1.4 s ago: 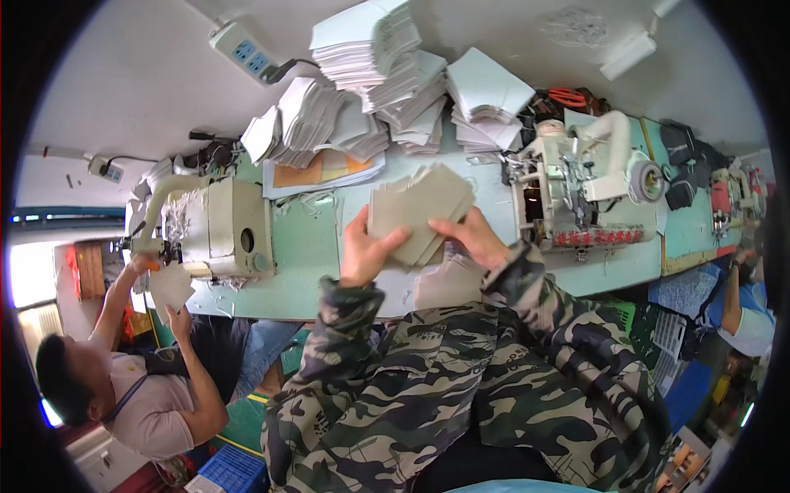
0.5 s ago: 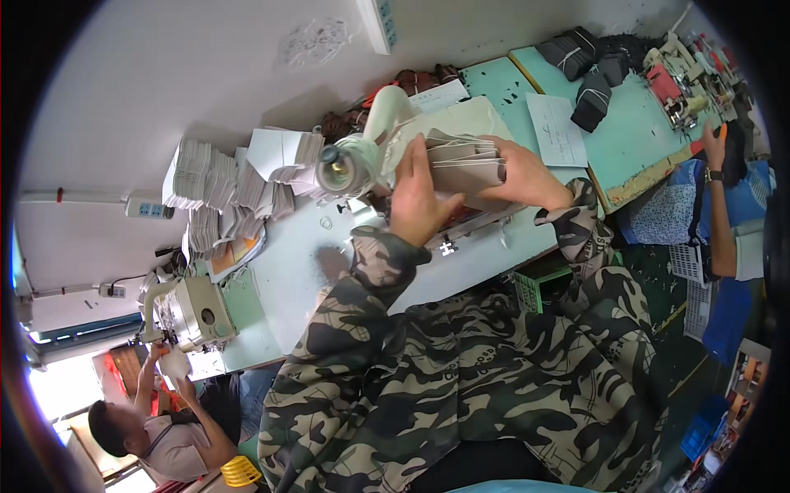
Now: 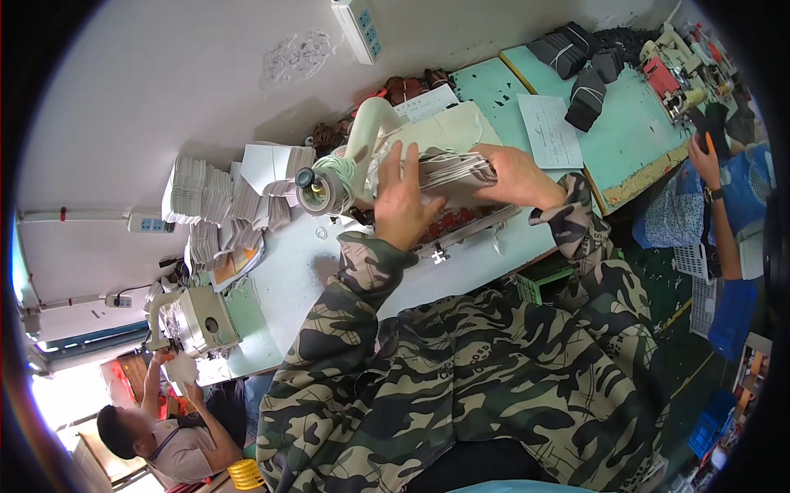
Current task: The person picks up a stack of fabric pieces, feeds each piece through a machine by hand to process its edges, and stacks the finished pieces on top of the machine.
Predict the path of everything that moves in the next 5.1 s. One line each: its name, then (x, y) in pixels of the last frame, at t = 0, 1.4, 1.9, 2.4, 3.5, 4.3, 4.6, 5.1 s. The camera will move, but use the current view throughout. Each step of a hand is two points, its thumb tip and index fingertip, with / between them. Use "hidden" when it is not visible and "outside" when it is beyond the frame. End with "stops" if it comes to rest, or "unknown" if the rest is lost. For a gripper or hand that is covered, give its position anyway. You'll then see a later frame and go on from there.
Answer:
stack of beige fabric pieces: (454, 177) (281, 315) (290, 300) (307, 285) (318, 273) stops
beige and white fabric piece: hidden hidden hidden hidden (331, 279) (360, 248) (396, 235) (366, 253)
left hand: (441, 200)/(411, 143) (283, 319)/(273, 307) (286, 305)/(287, 297) (307, 288)/(301, 269) (312, 274)/(310, 270) (332, 219)/(336, 214) (335, 230)/(340, 238) (334, 216)/(333, 221)
right hand: (482, 195)/(473, 154) (297, 323)/(311, 309) (309, 311)/(325, 298) (374, 278)/(386, 282) (398, 252)/(405, 260) (361, 214)/(360, 195) (365, 205)/(365, 197) (362, 242)/(365, 245)

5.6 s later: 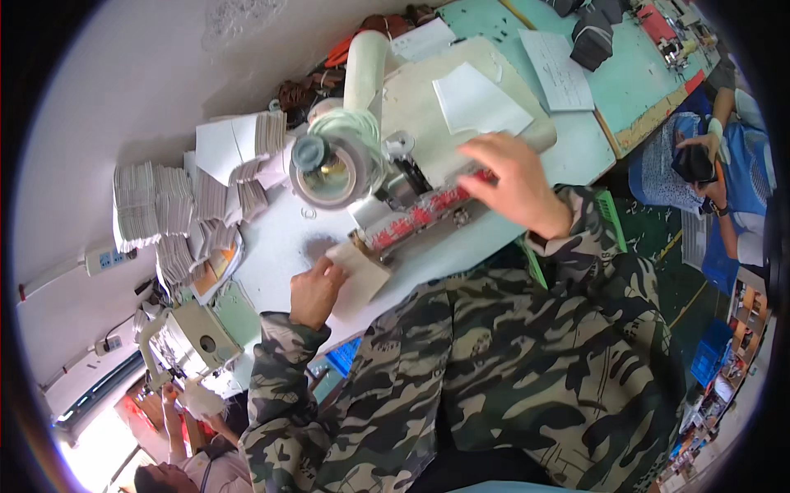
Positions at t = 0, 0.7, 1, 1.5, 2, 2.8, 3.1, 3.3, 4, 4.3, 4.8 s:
beige and white fabric piece: (357, 272) (361, 272) (373, 236) (390, 251) (442, 160) (466, 101) (466, 101) (466, 101) (466, 101) (466, 101) hidden
beige and white fabric piece: hidden hidden hidden hidden hidden (379, 265) (358, 249) (417, 211) (415, 227) (487, 70) (489, 90)
left hand: (343, 287)/(336, 281) (355, 242)/(356, 237) (359, 205)/(364, 179) (361, 239)/(369, 251) (332, 216)/(325, 215) (354, 251)/(354, 253) (346, 224)/(345, 224) (366, 201)/(371, 180) (367, 202)/(362, 200) (336, 263)/(329, 250) (335, 277)/(329, 261)
right hand: (465, 179)/(466, 151) (386, 246)/(387, 230) (397, 197)/(385, 168) (421, 238)/(428, 234) (481, 172)/(477, 154) (393, 265)/(398, 251) (413, 218)/(415, 197) (407, 178)/(389, 152) (438, 222)/(433, 213) (506, 121)/(506, 99) (431, 241)/(430, 224)

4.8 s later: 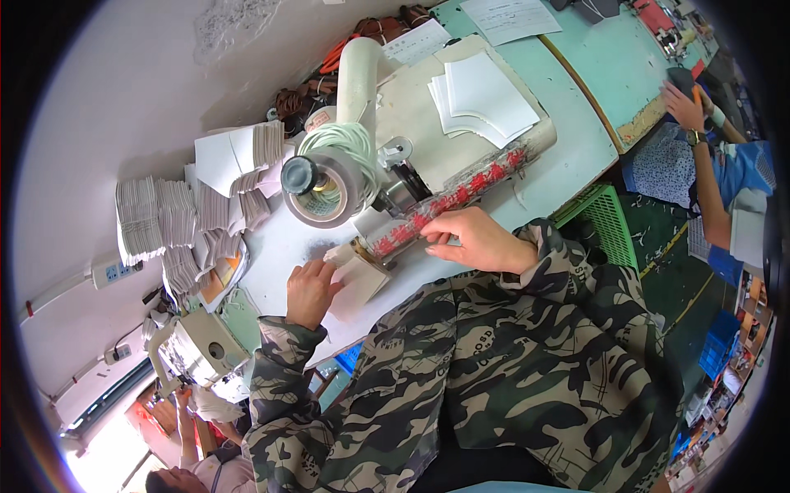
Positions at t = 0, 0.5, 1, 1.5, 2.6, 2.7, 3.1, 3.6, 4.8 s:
beige and white fabric piece: (355, 277) (374, 274) (433, 210) (383, 258) (482, 102) (482, 102) (482, 102) (482, 102) hidden
beige and white fabric piece: hidden hidden hidden hidden (380, 302) (371, 276) (400, 236) (396, 264) (486, 98)
left hand: (338, 288)/(332, 273) (363, 254)/(362, 261) (379, 221)/(374, 221) (356, 228)/(355, 228) (359, 297)/(353, 293) (360, 258)/(357, 265) (360, 211)/(366, 185) (358, 241)/(359, 254) (343, 296)/(335, 287)
right hand: (430, 254)/(429, 236) (405, 262)/(412, 254) (422, 182)/(411, 163) (414, 255)/(418, 252) (411, 278)/(410, 265) (401, 268)/(406, 265) (409, 198)/(393, 167) (418, 247)/(421, 243) (479, 171)/(481, 146)

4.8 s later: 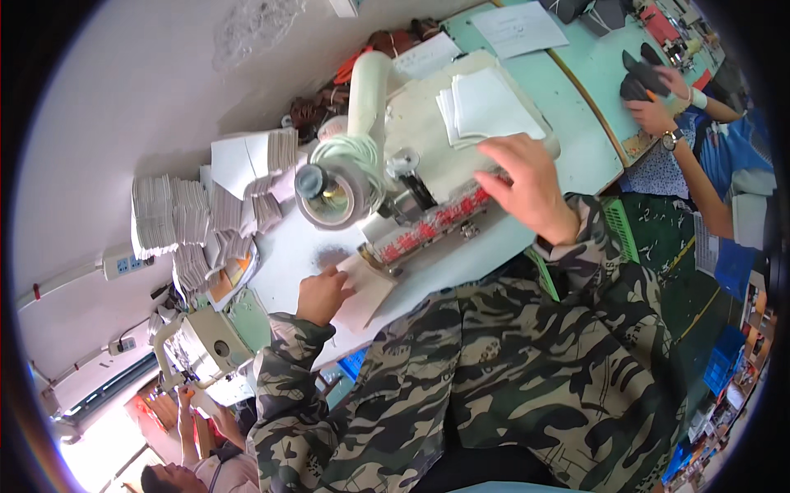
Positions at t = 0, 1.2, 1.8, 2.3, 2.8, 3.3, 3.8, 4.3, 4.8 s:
beige and white fabric piece: (360, 287) (432, 226) (425, 231) (485, 107) (485, 107) (485, 107) (485, 107) (485, 107) hidden
beige and white fabric piece: hidden hidden hidden (353, 279) (378, 271) (437, 217) (391, 257) (510, 78) (484, 110)
left hand: (349, 292)/(343, 283) (375, 237)/(385, 244) (374, 221)/(369, 216) (343, 292)/(333, 277) (362, 246)/(361, 250) (370, 232)/(376, 226) (360, 220)/(360, 221) (337, 272)/(330, 259) (339, 292)/(332, 275)
right hand: (482, 174)/(484, 150) (429, 197)/(427, 186) (454, 236)/(447, 225) (426, 246)/(424, 227) (411, 254)/(415, 247) (421, 193)/(416, 177) (414, 244)/(414, 241) (546, 123)/(536, 109) (433, 262)/(432, 248)

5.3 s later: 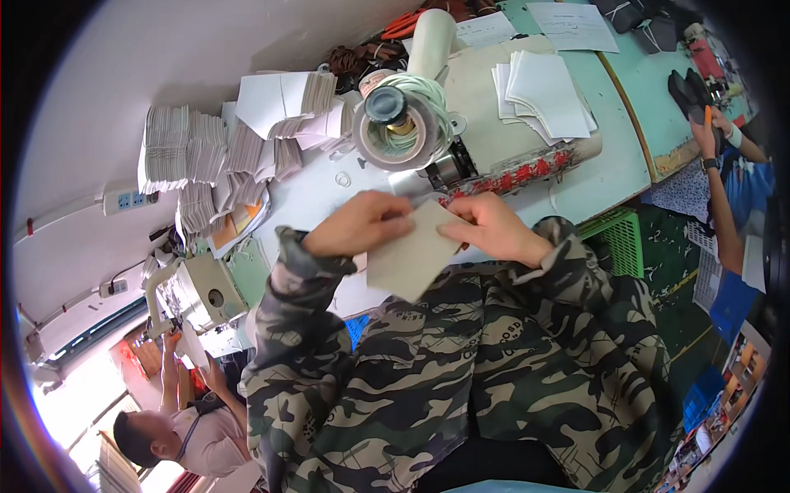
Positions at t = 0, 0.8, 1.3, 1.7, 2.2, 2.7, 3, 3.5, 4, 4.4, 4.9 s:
beige and white fabric piece: (411, 253) (471, 211) (485, 194) (555, 81) (555, 81) (555, 81) (555, 81) (555, 81) hidden hidden hidden
beige and white fabric piece: hidden hidden hidden (376, 221) (410, 218) (479, 179) (456, 224) (501, 166) (554, 84) stops
beige and white fabric piece: hidden hidden hidden hidden hidden hidden hidden hidden hidden (347, 236) (350, 252)
left hand: (409, 228)/(406, 232) (427, 209)/(437, 217) (415, 177)/(413, 176) (363, 237)/(355, 214) (393, 192)/(390, 189) (424, 174)/(419, 169) (421, 211)/(429, 223) (399, 173)/(399, 179) (352, 232)/(344, 215) (345, 235)/(345, 219) (360, 243)/(357, 235)
right hand: (442, 232)/(441, 226) (489, 185)/(486, 172) (521, 199)/(514, 186) (512, 184)/(512, 161) (477, 195)/(471, 174) (477, 141)/(467, 116) (484, 194)/(486, 189) (549, 169)/(542, 156) (483, 213)/(481, 191) (471, 233)/(469, 213) (456, 249)/(453, 229)

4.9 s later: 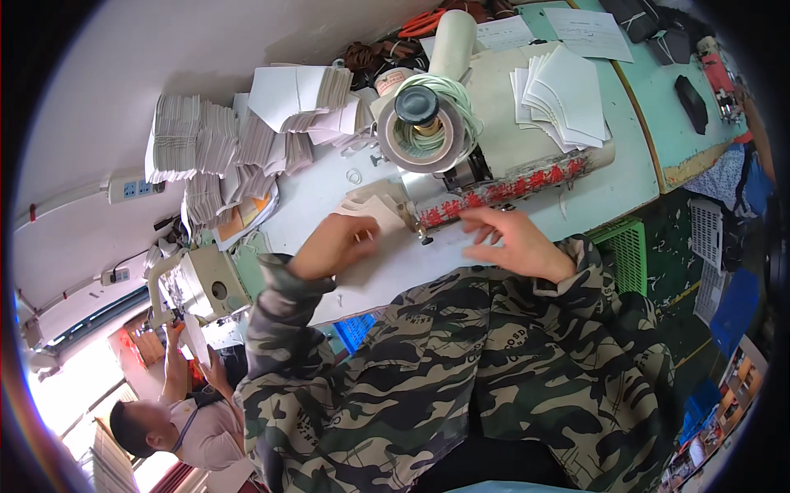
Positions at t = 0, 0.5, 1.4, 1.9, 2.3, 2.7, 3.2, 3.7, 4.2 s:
beige and white fabric piece: (370, 244) (434, 203) (502, 195) (602, 85) (602, 85) (602, 85) (602, 85) (602, 85) hidden
beige and white fabric piece: hidden hidden hidden (391, 203) (424, 254) (430, 219) (513, 193) (495, 199) (601, 96)
left hand: (373, 236)/(370, 228) (434, 162)/(445, 142) (448, 165)/(443, 162) (360, 223)/(354, 207) (385, 237)/(399, 224) (421, 188)/(418, 192) (447, 199)/(454, 204) (461, 168)/(453, 166) (365, 223)/(359, 197)
right hand: (470, 248)/(468, 228) (491, 186)/(493, 169) (523, 209)/(518, 191) (496, 182)/(505, 156) (487, 197)/(489, 179) (473, 198)/(472, 187) (520, 160)/(519, 154) (519, 213)/(514, 202) (495, 188)/(506, 168)

